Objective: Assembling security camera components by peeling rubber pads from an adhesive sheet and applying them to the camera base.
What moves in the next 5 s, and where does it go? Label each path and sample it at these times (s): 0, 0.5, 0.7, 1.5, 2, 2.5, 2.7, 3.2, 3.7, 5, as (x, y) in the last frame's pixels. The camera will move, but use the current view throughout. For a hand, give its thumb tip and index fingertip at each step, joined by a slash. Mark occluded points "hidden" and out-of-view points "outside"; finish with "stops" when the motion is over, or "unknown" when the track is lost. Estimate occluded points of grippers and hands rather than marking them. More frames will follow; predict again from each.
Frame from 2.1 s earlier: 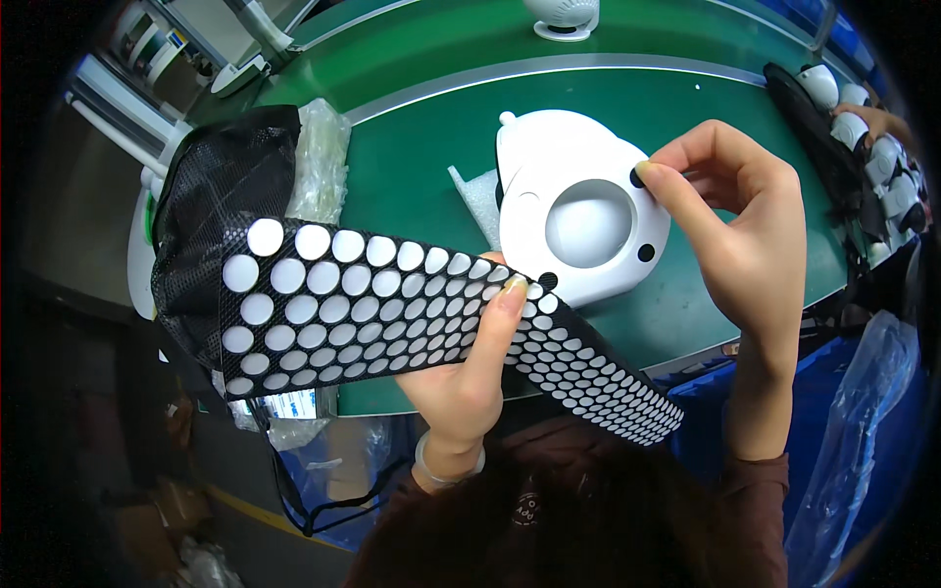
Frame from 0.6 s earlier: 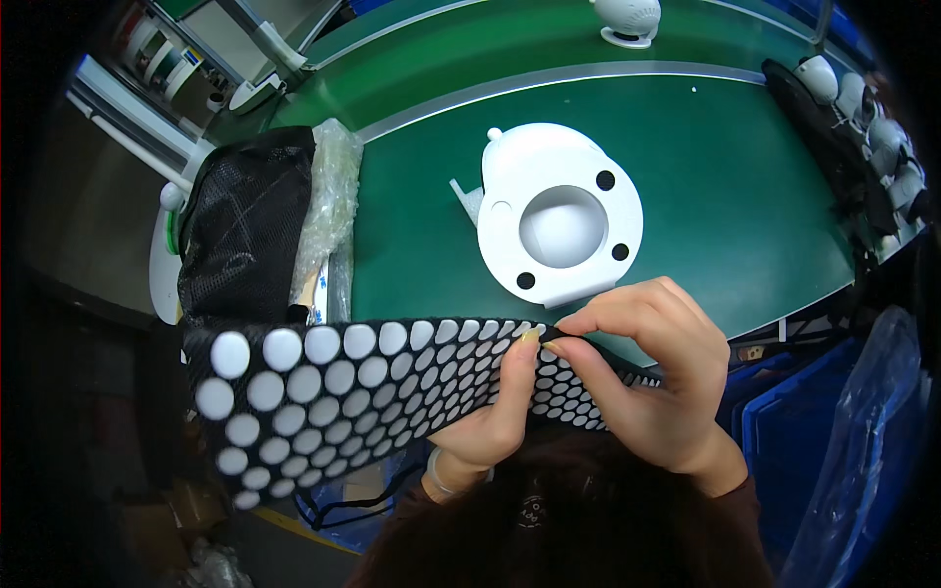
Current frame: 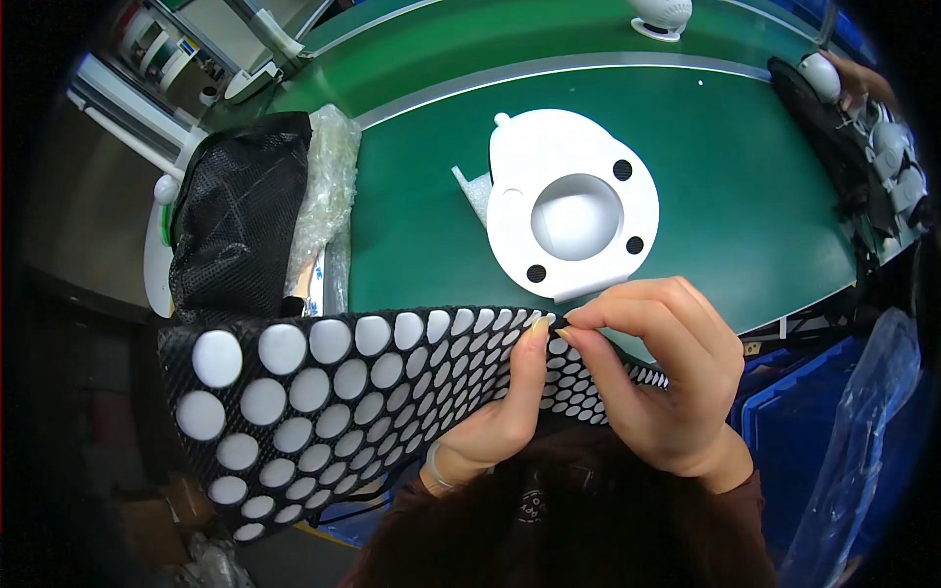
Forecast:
adhesive sheet of round pads: (434, 375) (428, 383) (420, 387) (394, 297) (403, 295) (354, 341) (363, 344) (362, 344) (369, 350) (327, 360)
white security camera: (570, 203) (570, 203) (570, 203) (570, 203) (565, 223) (479, 5) (405, 28) (470, 29) (490, 25) (592, 10)
white security camera: hidden hidden hidden hidden hidden (204, 97) (204, 97) (204, 97) (204, 97) (280, 27)
round black rubber pad: (560, 322) (551, 330) (545, 339) (498, 222) (516, 223) hidden hidden hidden hidden hidden
left hand: (535, 343)/(506, 311) (526, 348)/(459, 301) (515, 350)/(436, 299) (471, 288)/(441, 245) (468, 290)/(432, 232) (388, 331)/(362, 275) (418, 350)/(409, 306) (420, 347)/(439, 333) (426, 359)/(428, 327) (403, 359)/(398, 339)
right hand: (581, 334)/(593, 323) (577, 341)/(586, 329) (575, 353)/(583, 340) (539, 204)/(546, 202) (529, 194)/(542, 177) outside (423, 37)/(424, 26) (528, 53)/(487, 54) (440, 11)/outside (307, 22)/outside

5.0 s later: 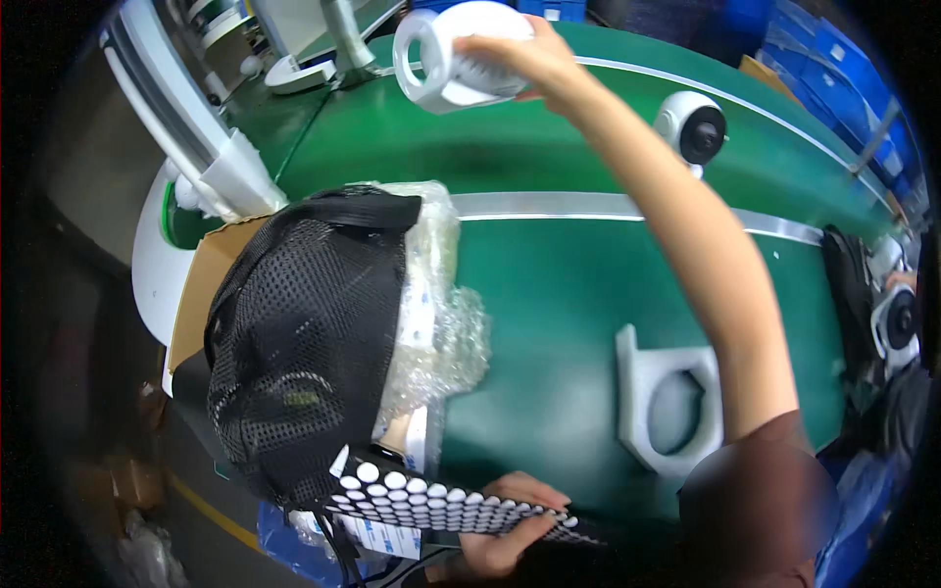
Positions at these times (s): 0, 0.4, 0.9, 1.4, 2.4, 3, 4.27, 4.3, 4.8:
adhesive sheet of round pads: (453, 510) (596, 495) (616, 496) (581, 531) (620, 558) (606, 534) stops
white security camera: (463, 56) (754, 428) (706, 422) stops
left hand: (546, 517)/(546, 502) (652, 510)/(642, 442) (655, 494)/(629, 433) (615, 521)/(620, 500) (673, 535)/(672, 520) (647, 523)/(646, 496) (649, 518)/(639, 488) (649, 519)/(639, 484) (655, 521)/(636, 491)
right hand: (466, 53)/(489, 25) (779, 368)/(750, 322) (769, 391)/(756, 339) (710, 515)/(725, 495) (699, 520)/(716, 519) (756, 414)/(770, 368) (690, 505)/(705, 505) (689, 504)/(704, 505) (682, 506)/(697, 510)

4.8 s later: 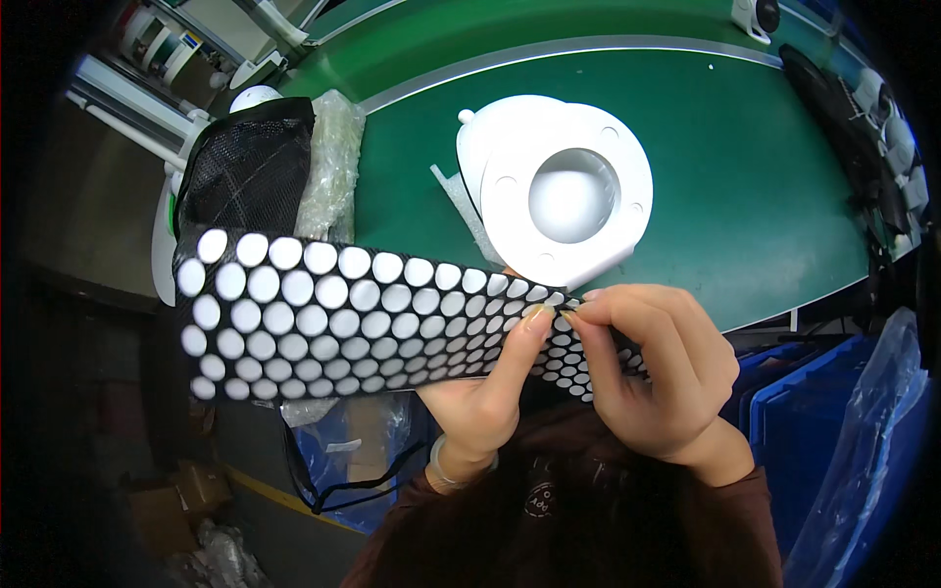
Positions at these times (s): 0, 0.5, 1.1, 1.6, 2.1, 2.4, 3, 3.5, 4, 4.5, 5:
adhesive sheet of round pads: (441, 323) (441, 324) (434, 327) (413, 355) (437, 369) (450, 403) (451, 411) (456, 402) (438, 381) (452, 354) (433, 385)
round black rubber pad: (570, 306) (568, 353) (551, 283) (521, 304) stops
round black rubber pad: hidden hidden hidden hidden hidden (569, 368) (568, 375) (570, 375) (654, 356) (633, 263) (628, 267)
left hand: (538, 322)/(482, 267) (512, 318)/(474, 267) (502, 343)/(481, 278) (449, 351)/(419, 301) (522, 381)/(466, 325) (541, 385)/(462, 332) (545, 396)/(414, 342) (540, 396)/(412, 336) (503, 366)/(405, 316) (501, 342)/(433, 295) (485, 376)/(426, 325)
right hand: (596, 314)/(604, 306) (602, 333)/(604, 325) (592, 280)/(590, 279) (597, 308)/(610, 276) (583, 382)/(594, 362) (596, 373)/(604, 370) (597, 380)/(609, 372) (599, 379)/(611, 371) (668, 347)/(678, 342) (653, 257)/(651, 254) (681, 278)/(682, 265)

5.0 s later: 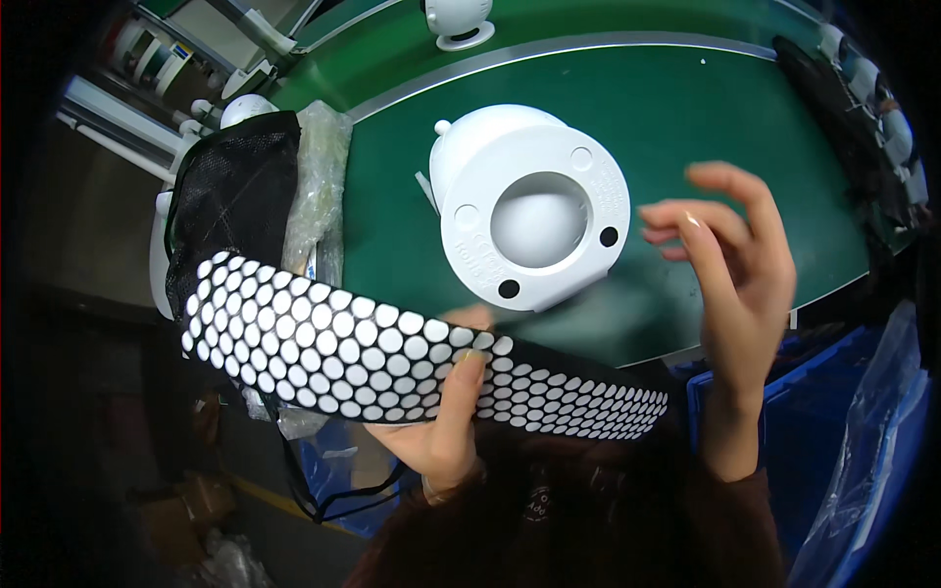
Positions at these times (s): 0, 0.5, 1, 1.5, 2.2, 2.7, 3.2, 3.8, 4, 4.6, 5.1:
adhesive sheet of round pads: (426, 370) (450, 365) (450, 374) (455, 366) (452, 366) (455, 338) (457, 331) (445, 366) (453, 376) (463, 380) (461, 379)
round black rubber pad: hidden hidden (554, 342) (553, 336) (553, 335) (582, 164) stops
left hand: (478, 357)/(416, 311) (515, 364)/(438, 306) (531, 372)/(445, 310) (529, 360)/(439, 306) (531, 360)/(428, 304) (500, 323)/(453, 294) (500, 327)/(449, 290) (504, 367)/(465, 313) (503, 368)/(452, 316) (527, 374)/(489, 324) (528, 369)/(490, 318)
right hand: (662, 241)/(661, 229) (581, 360)/(584, 342) (585, 345)/(598, 333) (587, 342)/(596, 333) (585, 343)/(593, 336) (610, 154)/(605, 154) (604, 156)/(607, 145) (559, 372)/(551, 338) (565, 346)/(563, 323) (574, 337)/(573, 322) (574, 335)/(574, 321)

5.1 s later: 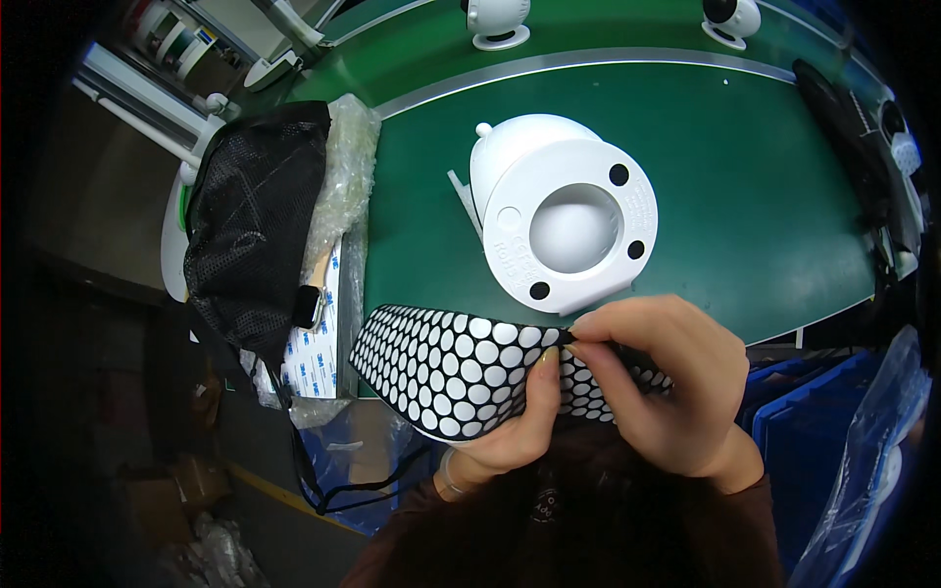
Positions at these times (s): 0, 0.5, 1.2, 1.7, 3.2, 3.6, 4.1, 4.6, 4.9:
adhesive sheet of round pads: (493, 376) (468, 343) (458, 317) (460, 312) (418, 340) (391, 311) (408, 341) (411, 329) (422, 339)
white security camera: (563, 215) (563, 215) (563, 215) (563, 215) outside outside outside stops
white security camera: hidden hidden hidden hidden (288, 69) (288, 69) (288, 69) (317, 76) (329, 24)
round black rubber pad: (566, 337) (567, 372) (520, 216) (527, 219) hidden hidden hidden hidden hidden
left hand: (556, 371)/(526, 319) (505, 337)/(457, 290) (492, 307)/(470, 253) (489, 311)/(466, 256) (469, 362)/(477, 326) (472, 362)/(487, 333) (476, 369)/(489, 340) (490, 358)/(501, 334) (488, 351)/(496, 325)
right hand: (603, 341)/(606, 329) (600, 323)/(603, 312) (557, 200)/(568, 195) (556, 204)/(567, 197) (493, 36)/(493, 29) (588, 40)/(558, 38) (501, 30)/(470, 25) (344, 102)/(292, 82) (350, 26)/(371, 1)

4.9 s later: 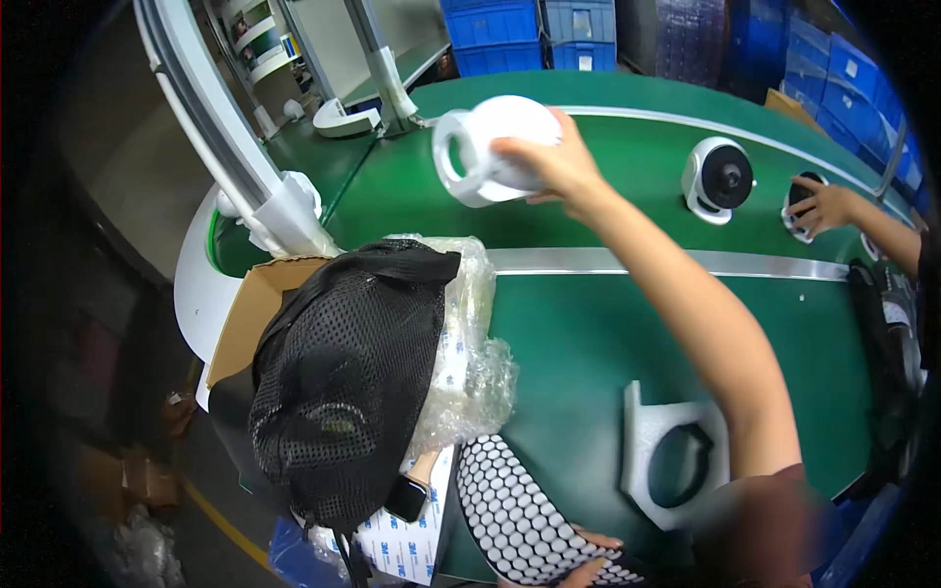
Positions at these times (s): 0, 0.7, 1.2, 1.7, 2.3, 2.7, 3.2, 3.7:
adhesive sheet of round pads: (529, 544) (653, 535) (597, 550) (606, 550) (642, 572) (643, 579) (635, 577) (615, 546)
white security camera: (497, 150) (737, 501) (746, 500) (732, 486) (725, 470) stops
round black rubber pad: hidden hidden hidden hidden hidden (695, 558) (691, 555) (673, 578)
left hand: (594, 562)/(606, 543) (665, 539)/(675, 491) (603, 545)/(602, 496) (608, 546)/(591, 497) (665, 573)/(659, 543) (672, 574)/(672, 551) (668, 573)/(670, 549) (646, 544)/(633, 505)
right hand: (501, 150)/(519, 116) (740, 453)/(749, 389) (756, 446)/(748, 435) (752, 458)/(753, 435) (703, 560)/(716, 551) (706, 557)/(721, 558) (704, 553)/(718, 554) (692, 570)/(701, 572)

